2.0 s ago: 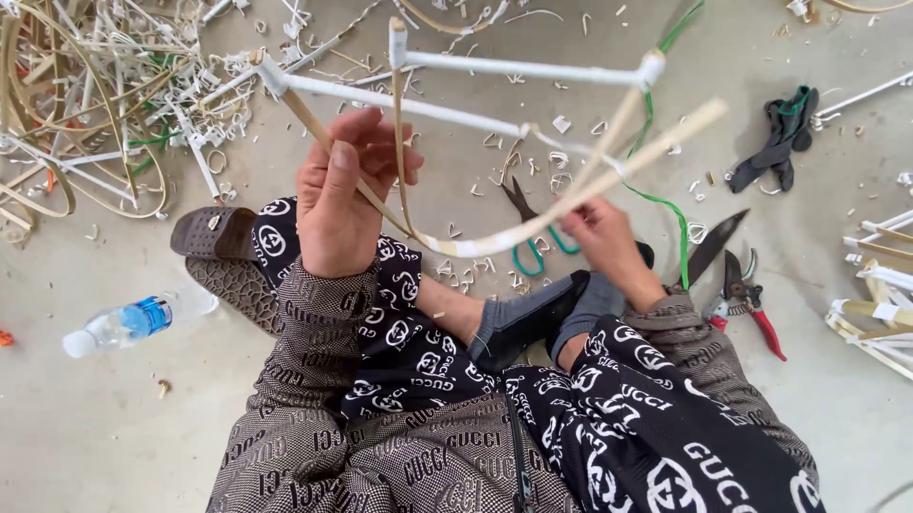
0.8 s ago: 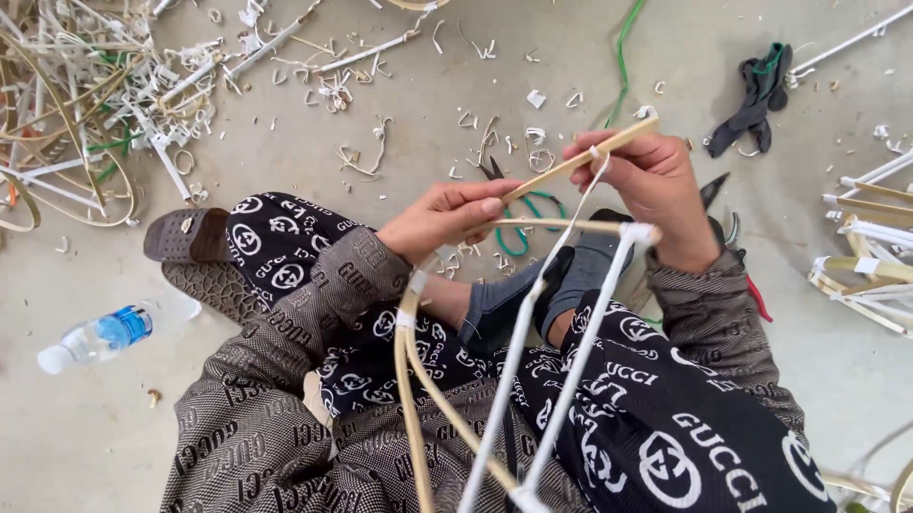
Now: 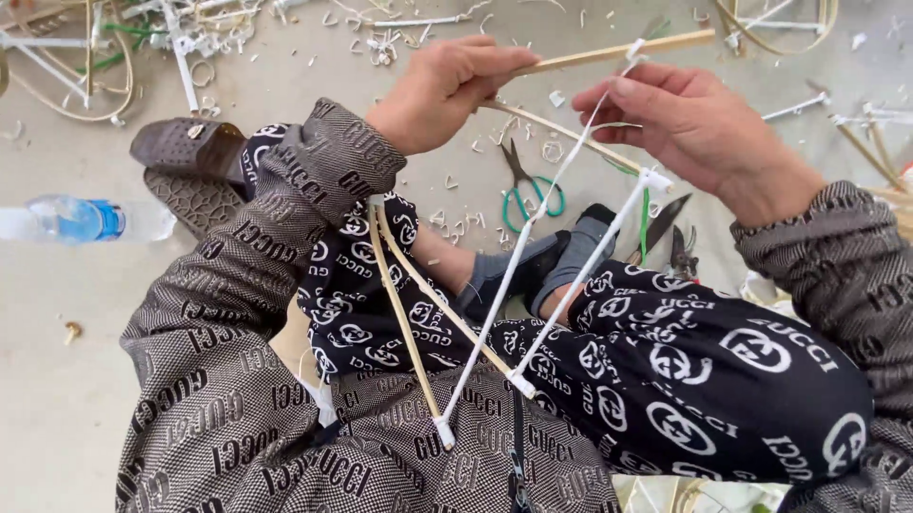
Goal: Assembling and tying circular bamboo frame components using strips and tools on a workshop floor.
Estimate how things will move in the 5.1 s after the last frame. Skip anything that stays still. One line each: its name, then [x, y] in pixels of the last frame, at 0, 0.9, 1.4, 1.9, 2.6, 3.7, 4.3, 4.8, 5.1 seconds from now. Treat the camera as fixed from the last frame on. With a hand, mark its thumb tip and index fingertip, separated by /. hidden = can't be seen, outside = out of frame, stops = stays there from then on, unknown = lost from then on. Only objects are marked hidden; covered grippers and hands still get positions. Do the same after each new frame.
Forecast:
curved bamboo frame with white bindings: [492, 256] [500, 269] [507, 215] [493, 193] [505, 178] [482, 248] [470, 281] [404, 326] [405, 326]
left hand: [503, 79]/[532, 55] [504, 226]/[528, 216] [539, 251]/[562, 234] [514, 223]/[534, 201] [517, 219]/[532, 215] [475, 125]/[480, 88] [495, 96]/[500, 84] [455, 236]/[461, 199] [468, 239]/[463, 219]
right hand: [627, 86]/[598, 97] [573, 97]/[566, 95] [528, 89]/[514, 90] [542, 157]/[551, 151] [523, 205]/[526, 188] [548, 196]/[542, 181] [566, 203]/[559, 188] [539, 260]/[483, 245] [515, 242]/[483, 235]

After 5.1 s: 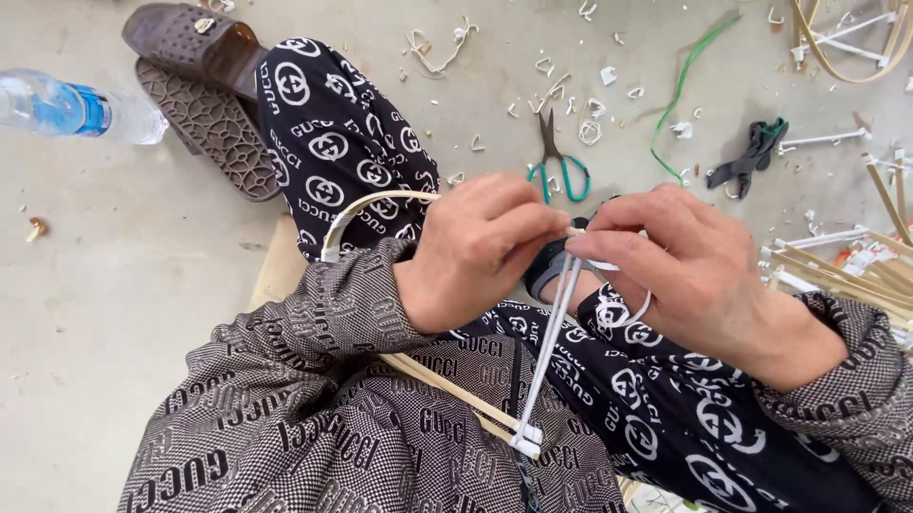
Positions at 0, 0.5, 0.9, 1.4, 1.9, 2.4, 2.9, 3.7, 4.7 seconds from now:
left hand: [553, 238]/[559, 217] [564, 277]/[572, 223] [589, 306]/[571, 237] [551, 278]/[572, 246] [539, 266]/[560, 252] [538, 272]/[565, 258] [544, 252]/[561, 239] [528, 244]/[556, 226] [523, 238]/[548, 219]
right hand: [603, 253]/[582, 242] [598, 258]/[586, 242] [587, 249]/[588, 232] [590, 217]/[593, 220] [581, 228]/[583, 223] [572, 229]/[577, 221] [584, 216]/[582, 221] [638, 290]/[665, 275] [556, 300]/[566, 297]

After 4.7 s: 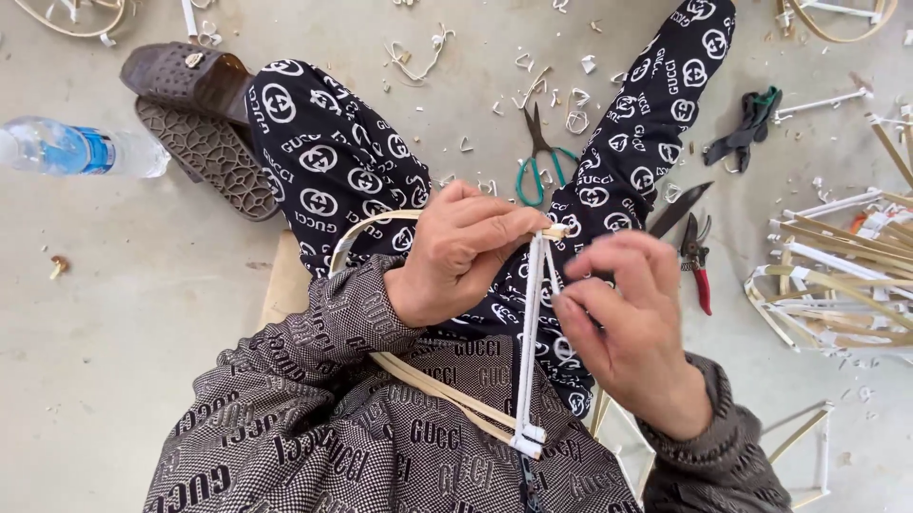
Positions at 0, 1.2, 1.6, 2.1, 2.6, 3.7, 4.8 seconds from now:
curved bamboo frame with white bindings: [454, 321] [457, 328] [460, 331] [459, 329] [462, 328] [461, 329] [493, 307]
left hand: [522, 238]/[546, 218] [572, 264]/[565, 255] [547, 270]/[568, 258] [531, 261]/[579, 245] [531, 261]/[586, 245] [544, 263]/[583, 244] [543, 189]/[574, 171]
right hand: [560, 299]/[570, 295] [610, 199]/[591, 235] [618, 184]/[613, 221] [601, 285]/[590, 302] [588, 330]/[580, 325] [634, 195]/[620, 228] [580, 201]/[594, 188]

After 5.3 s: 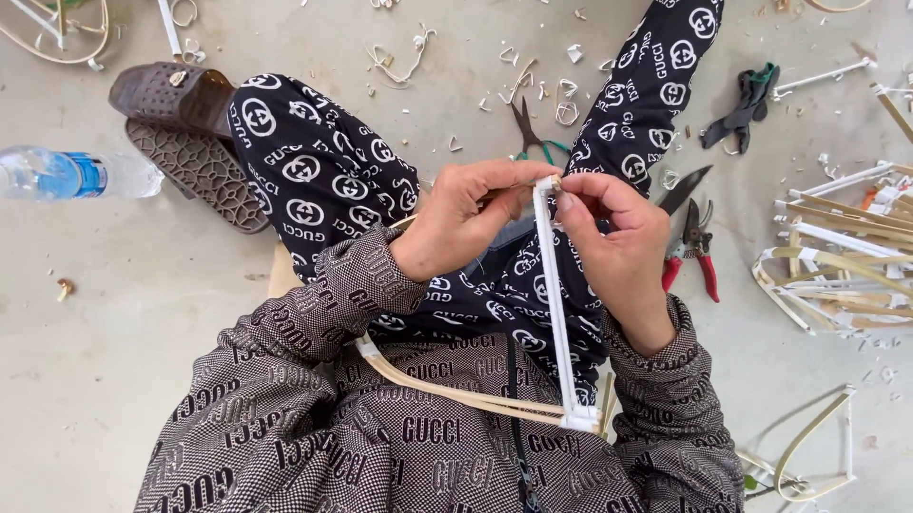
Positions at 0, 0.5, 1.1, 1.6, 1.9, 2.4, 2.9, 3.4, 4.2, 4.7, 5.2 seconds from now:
curved bamboo frame with white bindings: [482, 311] [478, 294] [478, 296] [481, 312] [478, 315] [477, 305] [435, 263] [393, 262] [325, 232] [341, 229] [349, 241]
green-handled scissors: [534, 144] [534, 144] [534, 144] [534, 144] [534, 144] [534, 144] [534, 144] [523, 152] [515, 147] [512, 205] [503, 211]
left hand: [522, 193]/[552, 168] [513, 182]/[538, 159] [511, 185]/[538, 161] [521, 197]/[557, 173] [522, 197]/[559, 174] [520, 184]/[550, 164] [442, 147]/[456, 121] [382, 141]/[393, 111] [349, 163]/[372, 129] [376, 159]/[402, 122] [391, 166]/[420, 131]
right hand: [564, 196]/[562, 181] [577, 233]/[576, 218] [597, 242]/[594, 229] [571, 205]/[576, 201] [573, 196]/[580, 191] [598, 181]/[601, 182] [566, 99]/[574, 89] [530, 167]/[538, 148] [521, 166]/[525, 156] [513, 231]/[541, 181] [506, 231]/[533, 194]

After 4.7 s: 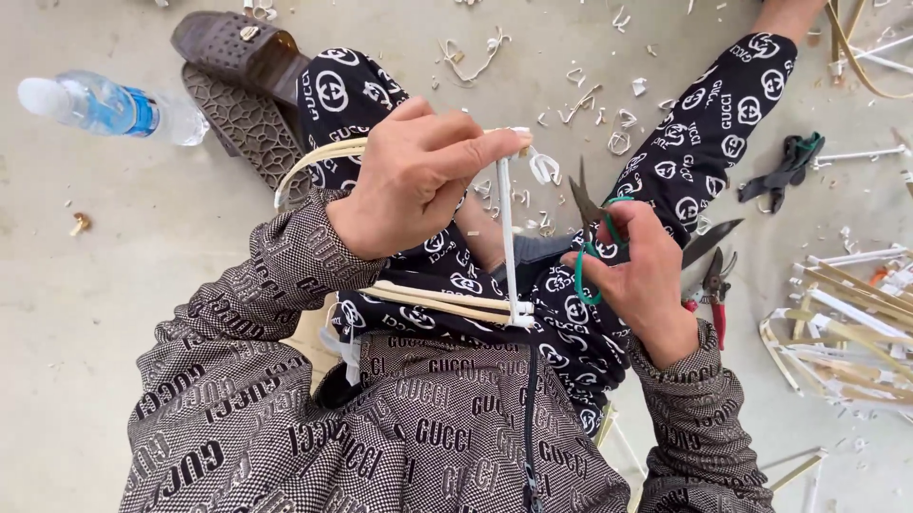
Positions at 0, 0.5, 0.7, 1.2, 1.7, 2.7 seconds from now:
curved bamboo frame with white bindings: [428, 228] [434, 241] [430, 233] [481, 289] [505, 308] [506, 320]
green-handled scissors: [593, 237] [586, 241] [608, 243] [617, 325] stops
left hand: [475, 165]/[523, 137] [488, 175]/[538, 149] [475, 162]/[525, 138] [554, 177]/[587, 160] [568, 204]/[620, 192] [582, 218]/[628, 202]
right hand: [566, 257]/[608, 214] [563, 256]/[599, 225] [582, 258]/[613, 240] [632, 312]/[636, 291] [627, 243]/[636, 234] [627, 226]/[634, 226]

